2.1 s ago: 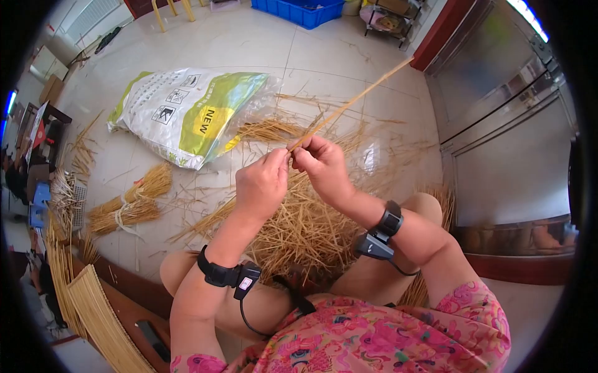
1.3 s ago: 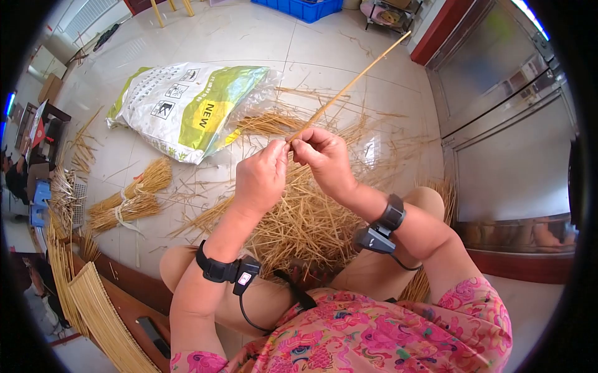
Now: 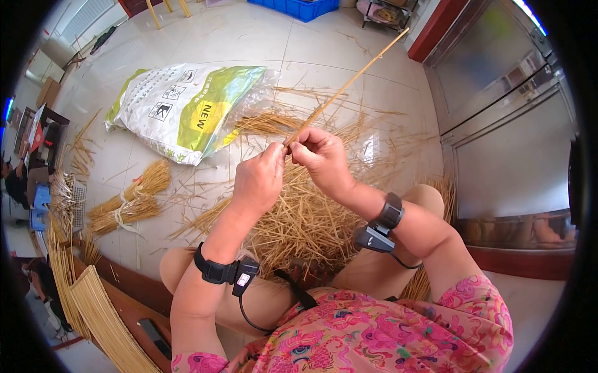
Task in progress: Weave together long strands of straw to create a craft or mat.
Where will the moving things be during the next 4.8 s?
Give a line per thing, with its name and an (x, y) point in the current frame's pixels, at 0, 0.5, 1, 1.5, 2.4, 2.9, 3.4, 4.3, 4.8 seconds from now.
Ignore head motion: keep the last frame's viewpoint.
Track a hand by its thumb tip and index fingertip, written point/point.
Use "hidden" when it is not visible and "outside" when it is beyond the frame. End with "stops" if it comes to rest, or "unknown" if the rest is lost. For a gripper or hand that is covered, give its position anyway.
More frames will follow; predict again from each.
long straw stalk: (313, 117) (312, 118) (316, 111) (315, 113) (311, 127) (306, 127) (306, 131) stops
left hand: (281, 153)/(282, 154) (274, 151)/(276, 148) (269, 152)/(269, 148) (272, 153)/(271, 149) (278, 154)/(277, 148) (281, 152)/(279, 146) (283, 153)/(282, 147) stops
right hand: (292, 147)/(292, 147) (312, 116)/(303, 116) (371, 74)/(363, 74) (352, 89)/(355, 89) (313, 121)/(313, 123) (306, 135)/(303, 137) (308, 137)/(304, 138) (300, 140)/(297, 145) (302, 141)/(296, 143)

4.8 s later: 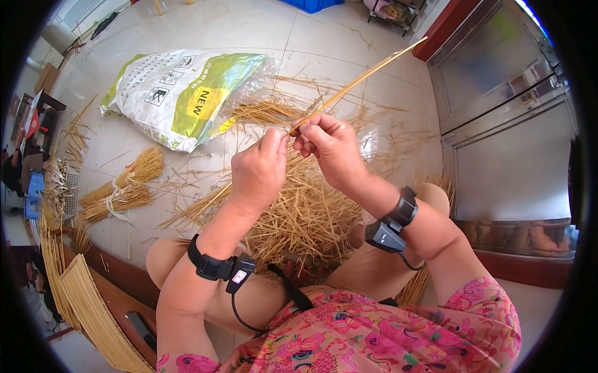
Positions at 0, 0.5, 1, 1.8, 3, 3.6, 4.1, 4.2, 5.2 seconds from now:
long straw stalk: (308, 117) (310, 119) (310, 116) (311, 116) (280, 94) (291, 118) (302, 126) (292, 120) (527, 120)
left hand: (283, 140)/(282, 138) (287, 143)/(282, 142) (282, 140)/(281, 138) (287, 142)/(288, 148) (243, 130)/(244, 130) (264, 136)/(265, 131) (277, 138)/(276, 133) (276, 135)/(275, 129) (153, 199)/(146, 179)
right hand: (304, 126)/(298, 129) (305, 127)/(299, 129) (304, 130)/(299, 131) (304, 130)/(301, 130) (419, 71)/(415, 71) (293, 133)/(291, 138) (291, 144)/(292, 146) (281, 188)/(282, 182) (515, 98)/(505, 86)

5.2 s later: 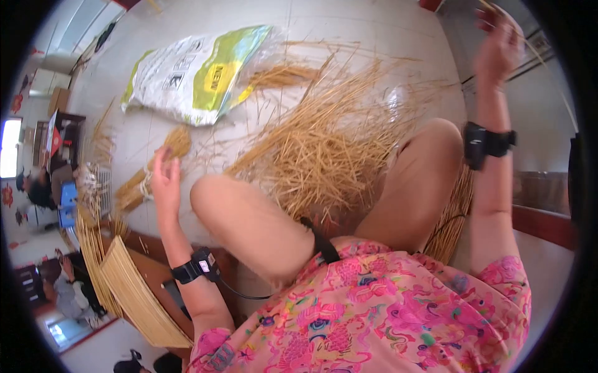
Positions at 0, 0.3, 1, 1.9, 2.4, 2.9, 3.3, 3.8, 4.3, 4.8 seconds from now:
left hand: (177, 161)/(169, 147) (220, 246)/(214, 242) (247, 279)/(243, 275) (186, 301)/(167, 303) (188, 300)/(180, 297) (188, 300)/(175, 295) (188, 306)/(169, 302) (187, 307)/(165, 304) (192, 307)/(174, 302) (151, 214)/(144, 197)

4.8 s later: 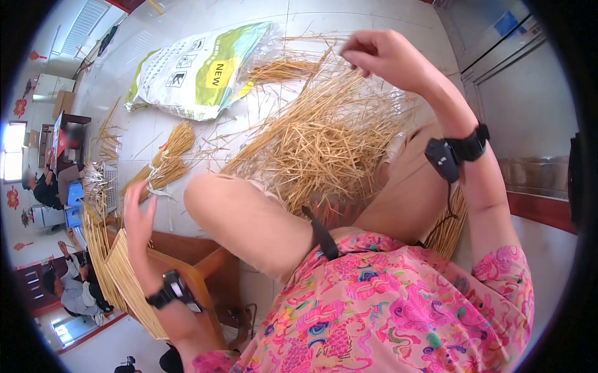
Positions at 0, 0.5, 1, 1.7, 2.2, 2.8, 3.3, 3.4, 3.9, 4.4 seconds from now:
long straw stalk: hidden hidden hidden (244, 91) (253, 58) outside (307, 7) (299, 16) (298, 38) (302, 38)
left hand: (152, 199)/(146, 182) (258, 110)/(257, 107) (264, 140)/(262, 137) (224, 102)/(225, 99) (179, 107)/(181, 104) (268, 55)/(273, 53) (280, 66)/(288, 67) (280, 63)/(290, 64) (285, 66)/(296, 73) (288, 74)/(295, 78)
right hand: (347, 54)/(345, 56) (327, 32)/(326, 34) (322, 39)/(322, 40) (298, 87)/(300, 90) (290, 99)/(294, 103) (278, 29)/(275, 35) (300, 8)/(299, 19) (291, 18)/(292, 32) (297, 7)/(302, 23) outside/(310, 13)

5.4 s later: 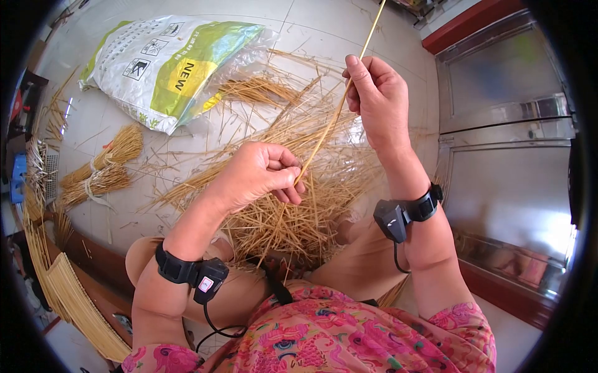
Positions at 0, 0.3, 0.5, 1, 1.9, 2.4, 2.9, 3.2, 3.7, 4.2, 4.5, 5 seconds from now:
long straw stalk: (335, 117) (332, 115) (332, 113) (331, 110) (321, 102) (337, 81) (350, 83) (337, 86) (320, 84) (321, 83) (323, 85) (353, 78)
left hand: (295, 172)/(299, 173) (295, 172)/(297, 172) (296, 170)/(298, 170) (293, 173)/(296, 173) (290, 166)/(295, 167) (276, 152)/(277, 153) (286, 167)/(289, 163) (295, 160)/(301, 162) (288, 156)/(292, 159) (280, 151)/(285, 155) (273, 147)/(278, 152) (254, 146)/(258, 149)
right hand: (349, 57)/(348, 81) (351, 58)/(346, 79) (353, 57)/(346, 78) (351, 58)/(342, 79) (324, 75)/(316, 77) (347, 62)/(326, 62) (359, 57)/(338, 57) (338, 66)/(322, 70) (307, 91)/(314, 109) (309, 88)/(309, 104) (307, 97)/(303, 104) (332, 86)/(320, 89)

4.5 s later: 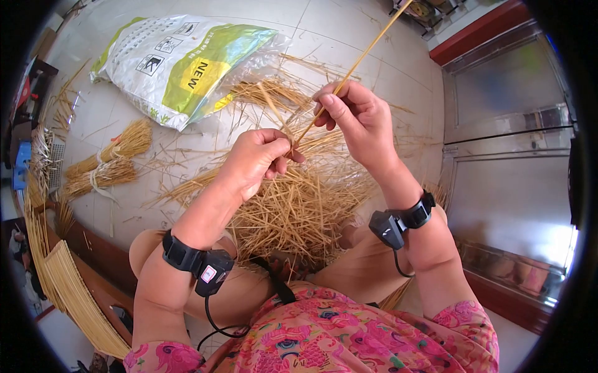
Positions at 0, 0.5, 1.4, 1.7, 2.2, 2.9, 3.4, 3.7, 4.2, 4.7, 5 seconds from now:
long straw stalk: (338, 88) (366, 82) (345, 86) (363, 80) (327, 79) (419, 62) (377, 71) (379, 74) (376, 74) (375, 76) (370, 75)
left hand: (288, 144)/(292, 149) (268, 143)/(272, 146) (305, 147)/(308, 144) (286, 148)/(282, 151) (291, 135)/(294, 122) (244, 124)/(246, 110) (288, 119)/(288, 111) (294, 122)/(292, 114) (297, 119)/(298, 115) (297, 121)/(295, 120) (294, 124)/(293, 123)
right hand: (325, 97)/(320, 104) (348, 88)/(337, 90) (345, 78)/(330, 86) (367, 67)/(351, 74) (311, 112)/(311, 122) (411, 60)/(399, 61) (339, 94)/(325, 92) (318, 111)/(309, 116) (312, 116)/(304, 113) (311, 117)/(303, 115) (307, 120)/(304, 123)

